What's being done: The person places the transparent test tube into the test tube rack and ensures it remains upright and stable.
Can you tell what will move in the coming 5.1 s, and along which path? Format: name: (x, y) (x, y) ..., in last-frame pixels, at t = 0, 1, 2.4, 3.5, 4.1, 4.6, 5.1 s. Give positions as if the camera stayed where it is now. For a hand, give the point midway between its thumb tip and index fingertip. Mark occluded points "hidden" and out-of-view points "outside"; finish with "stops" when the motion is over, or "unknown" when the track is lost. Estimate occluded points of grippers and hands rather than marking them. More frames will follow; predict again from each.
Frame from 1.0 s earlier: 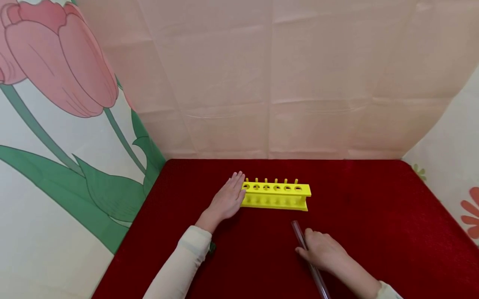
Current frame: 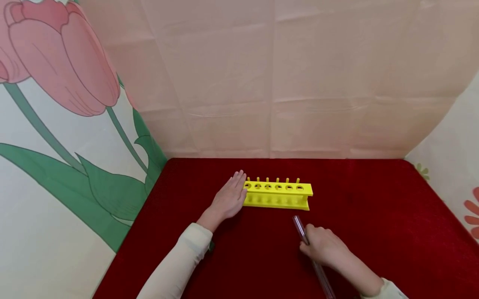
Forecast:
transparent test tube: (314, 257) (310, 241) (303, 214) (298, 204) (295, 198) (294, 193) (291, 188)
right hand: (315, 245) (310, 230) (307, 205) (303, 196) (301, 192) (301, 186) (298, 181)

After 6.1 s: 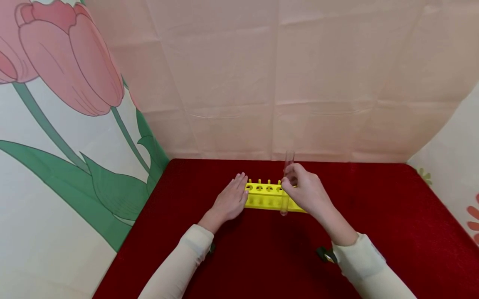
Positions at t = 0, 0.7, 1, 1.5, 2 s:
transparent test tube: (287, 184) (282, 179) (281, 174) (277, 172) (271, 168)
right hand: (294, 178) (288, 172) (287, 168) (282, 166) (275, 162)

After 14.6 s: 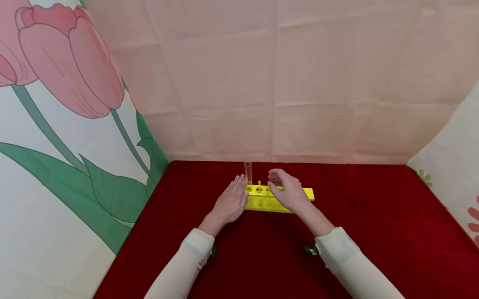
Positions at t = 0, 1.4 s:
right hand: (277, 179) (305, 179)

